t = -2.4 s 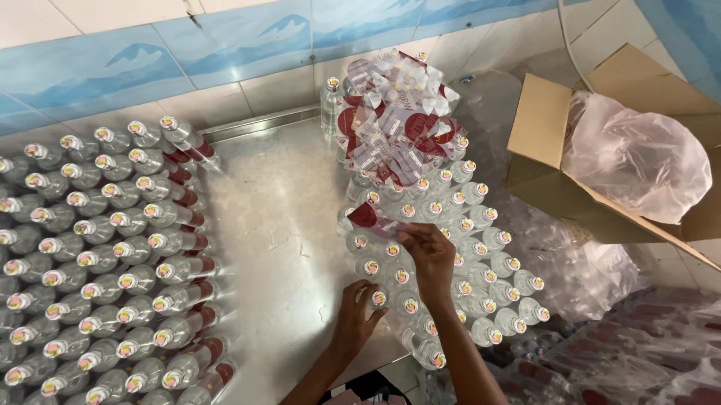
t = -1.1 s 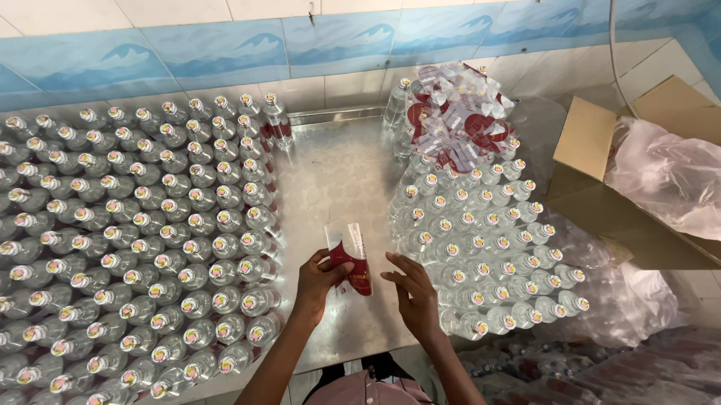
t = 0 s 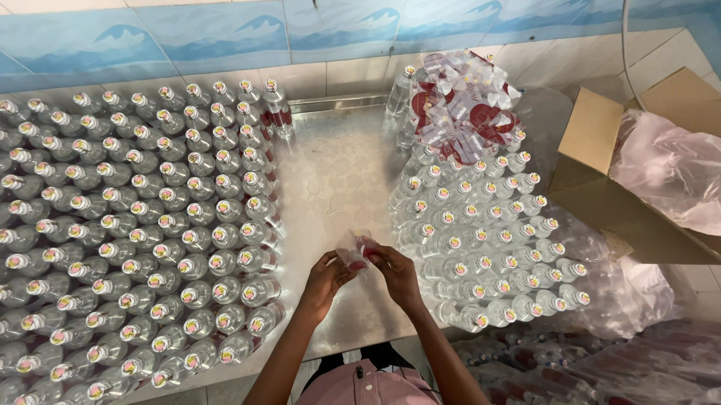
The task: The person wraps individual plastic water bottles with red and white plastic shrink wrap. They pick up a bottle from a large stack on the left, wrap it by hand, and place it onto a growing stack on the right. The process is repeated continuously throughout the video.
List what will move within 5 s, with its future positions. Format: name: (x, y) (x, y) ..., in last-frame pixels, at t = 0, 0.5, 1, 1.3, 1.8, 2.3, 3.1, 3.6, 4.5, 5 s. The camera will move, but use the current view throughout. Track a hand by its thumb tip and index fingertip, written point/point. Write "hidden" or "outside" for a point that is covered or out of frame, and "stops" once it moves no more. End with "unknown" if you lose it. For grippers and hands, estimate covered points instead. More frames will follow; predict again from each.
clear water bottle: (349, 268) (349, 268) (349, 268) (349, 268) (349, 268) (343, 259) (357, 266) (342, 238) (281, 123) (278, 124)
red and white shrink sleeve: (357, 252) (368, 263) (366, 277) (361, 268) (353, 266) (346, 266) (356, 275) (343, 250) (285, 137) (282, 137)
left hand: (344, 258)/(346, 253) (342, 263)/(344, 256) (347, 254)/(344, 250) (338, 277)/(339, 251) (350, 281)/(343, 252) (340, 278)/(336, 252) (364, 268)/(356, 249) (346, 235)/(340, 225) (280, 134)/(271, 100) (433, 255)/(427, 224)
right hand: (370, 259)/(367, 250) (381, 265)/(369, 256) (378, 271)/(368, 253) (376, 273)/(365, 255) (360, 276)/(367, 253) (347, 277)/(356, 245) (351, 277)/(359, 249) (357, 273)/(371, 242) (442, 157)/(439, 147) (467, 146)/(469, 145)

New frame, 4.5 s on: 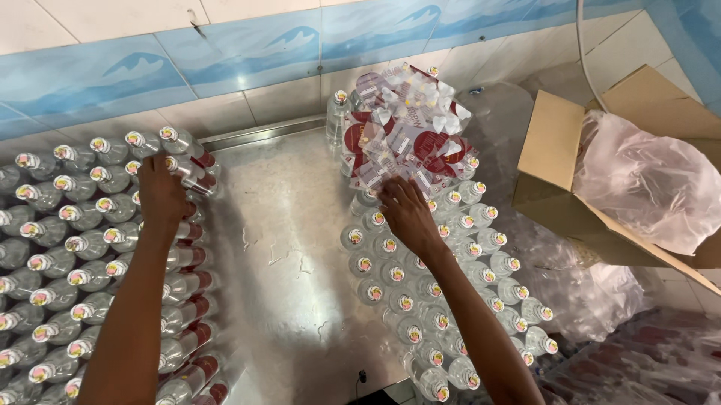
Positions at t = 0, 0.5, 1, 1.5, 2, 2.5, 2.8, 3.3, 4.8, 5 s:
clear water bottle: (371, 291) (371, 291) (317, 325) (287, 363) (283, 371) (283, 371) (283, 371) (283, 371) (303, 337) (299, 343)
red and white shrink sleeve: hidden (389, 190) (372, 255) (321, 294) (289, 315) (310, 311) (319, 317) (322, 334) (311, 327) (308, 332)
left hand: (186, 191)/(164, 154) (381, 318)/(372, 283) (325, 343)/(320, 316) (290, 383)/(297, 342) (268, 350)/(253, 350) (237, 353)/(271, 341) (271, 351)/(277, 339) (281, 343)/(280, 334) (297, 360)/(284, 325) (296, 369)/(284, 329)
right hand: (381, 205)/(376, 194) (400, 209)/(402, 207) (394, 278)/(400, 258) (316, 355)/(321, 338) (301, 387)/(317, 356) (297, 357)/(300, 331) (315, 357)/(309, 337) (324, 364)/(314, 340) (302, 353)/(311, 315) (290, 358)/(307, 316)

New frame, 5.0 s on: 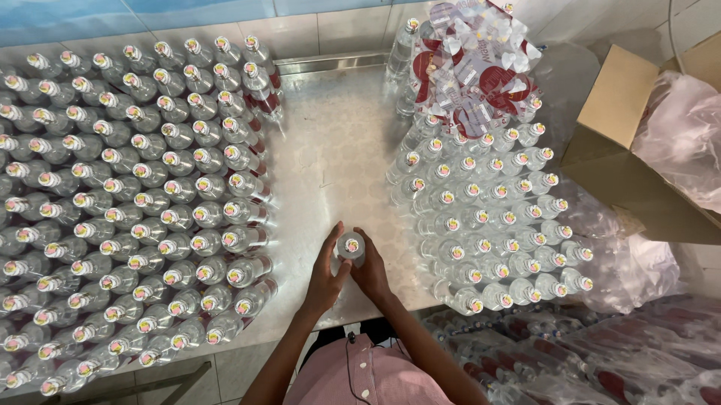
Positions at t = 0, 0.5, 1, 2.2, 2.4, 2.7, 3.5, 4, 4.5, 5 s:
clear water bottle: (351, 246) (352, 248) (351, 246) (263, 111) stops
clear water bottle: (409, 190) (409, 190) (409, 190) (409, 190) (409, 190) (408, 189) (342, 234) stops
red and white shrink sleeve: (351, 251) (353, 253) (352, 251) (273, 124) stops
red and white shrink sleeve: hidden hidden hidden hidden (476, 114) (482, 118) (385, 193) (345, 231) (336, 228) (344, 222)
left hand: (351, 261)/(343, 227) (360, 253)/(351, 230) (358, 250)/(353, 233) (335, 150)/(327, 121) (421, 205)/(414, 177) (421, 190)/(415, 176) (347, 240)/(347, 223) (342, 233)/(331, 213) (349, 233)/(335, 220) (322, 227)/(324, 221)
right hand: (341, 260)/(359, 227) (343, 260)/(357, 228) (343, 260)/(357, 227) (476, 132)/(470, 125) (475, 132)/(475, 130) (482, 121)/(490, 119) (409, 208)/(412, 201) (367, 239)/(371, 225) (348, 239)/(354, 216) (357, 234)/(353, 219)

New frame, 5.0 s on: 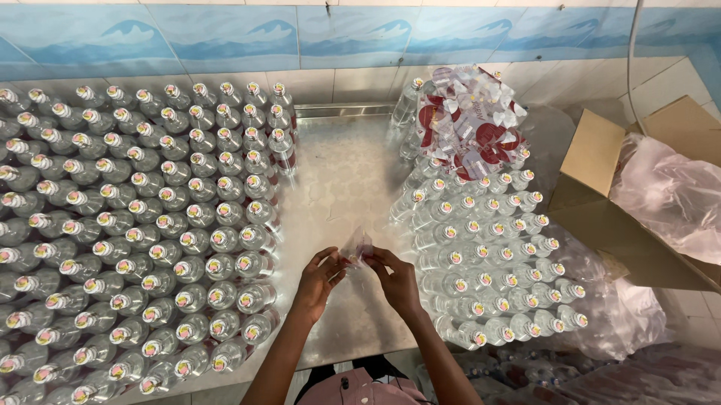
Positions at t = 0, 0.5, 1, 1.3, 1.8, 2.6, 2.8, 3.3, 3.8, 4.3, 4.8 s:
clear water bottle: (351, 263) (351, 263) (351, 263) (351, 263) (351, 263) (349, 264) (347, 257) (292, 176) (284, 171) stops
clear water bottle: (408, 204) (408, 204) (408, 204) (408, 204) (408, 204) (408, 204) (408, 204) (408, 204) (408, 204) (387, 220) (354, 269)
red and white shrink sleeve: (357, 250) (361, 266) (355, 259) (350, 262) (349, 267) (350, 267) (350, 264) (295, 185) (290, 181) stops
red and white shrink sleeve: hidden hidden hidden hidden hidden hidden hidden (484, 159) (491, 156) (461, 188) (394, 232)
left hand: (335, 254)/(336, 249) (346, 254)/(345, 244) (347, 278)/(342, 244) (340, 278)/(338, 248) (334, 266)/(337, 243) (358, 265)/(352, 246) (354, 257)/(346, 242) (299, 177)/(287, 163) (339, 183)/(332, 156) (401, 229)/(392, 202) (367, 284)/(357, 248)
right hand: (369, 261)/(366, 247) (376, 269)/(370, 258) (361, 269)/(362, 250) (352, 272)/(362, 253) (339, 277)/(357, 246) (342, 274)/(353, 244) (342, 273)/(359, 241) (476, 195)/(472, 174) (487, 176)/(481, 168) (475, 204)/(488, 195) (421, 237)/(422, 232)

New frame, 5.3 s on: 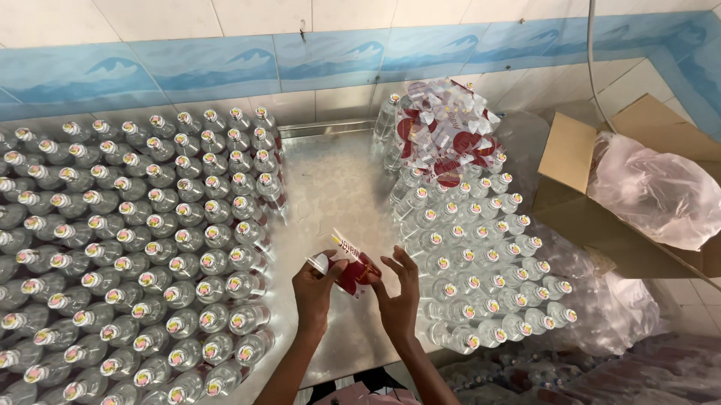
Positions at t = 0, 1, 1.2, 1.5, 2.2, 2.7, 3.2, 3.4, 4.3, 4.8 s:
clear water bottle: (344, 285) (344, 285) (344, 285) (344, 285) (344, 285) (351, 279) (352, 280) (352, 280) (277, 212) (273, 212)
red and white shrink sleeve: (346, 266) (359, 269) (355, 269) (351, 275) (350, 281) (351, 284) (351, 287) (351, 288) (281, 221) (280, 221)
left hand: (345, 261)/(337, 253) (334, 267)/(336, 263) (339, 267)/(339, 261) (331, 284)/(328, 259) (348, 290)/(337, 264) (348, 282)/(346, 257) (362, 280)/(351, 261) (361, 280)/(352, 263) (275, 210)/(269, 194) (438, 300)/(438, 272)
right hand: (370, 274)/(381, 257) (371, 275)/(372, 266) (369, 279)/(370, 270) (365, 282)/(362, 274) (359, 290)/(363, 273) (341, 291)/(356, 261) (345, 293)/(354, 262) (345, 292)/(355, 262) (463, 211)/(457, 199) (462, 184)/(463, 182)

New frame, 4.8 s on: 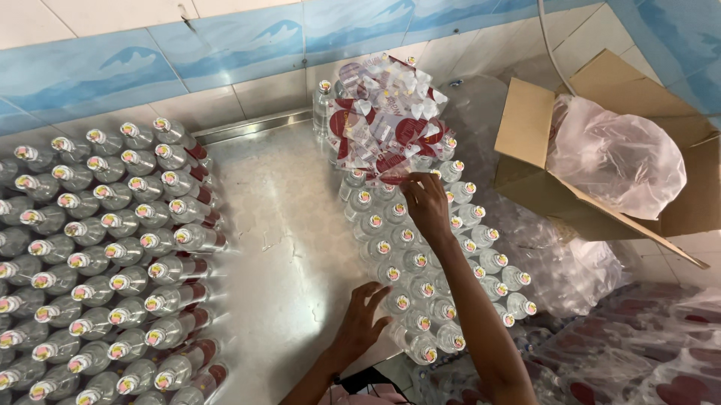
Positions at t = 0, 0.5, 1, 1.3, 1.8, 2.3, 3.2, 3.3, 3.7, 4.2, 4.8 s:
clear water bottle: (398, 300) (386, 311) (282, 309) (279, 315) (279, 315) (279, 315) (279, 315) (279, 315) (279, 315) (279, 315) (286, 308)
red and white shrink sleeve: (393, 177) (395, 200) (329, 269) (284, 306) (264, 315) (276, 308) (282, 308) (279, 314) (282, 307) (288, 308) (288, 309)
left hand: (390, 316)/(388, 286) (391, 319)/(391, 305) (287, 319)/(283, 294) (268, 321)/(276, 293) (263, 324)/(251, 313) (246, 317)/(264, 311) (265, 310)/(260, 305) (268, 314)/(260, 309) (260, 317)/(255, 310) (269, 335)/(257, 307) (277, 330)/(265, 300)
right hand: (403, 186)/(403, 185) (427, 213)/(428, 208) (332, 295)/(326, 293) (311, 328)/(291, 332) (320, 344)/(290, 344) (283, 318)/(287, 299) (293, 313)/(285, 301) (286, 317)/(277, 305) (296, 312)/(288, 301) (289, 327)/(293, 300) (281, 323)/(292, 289)

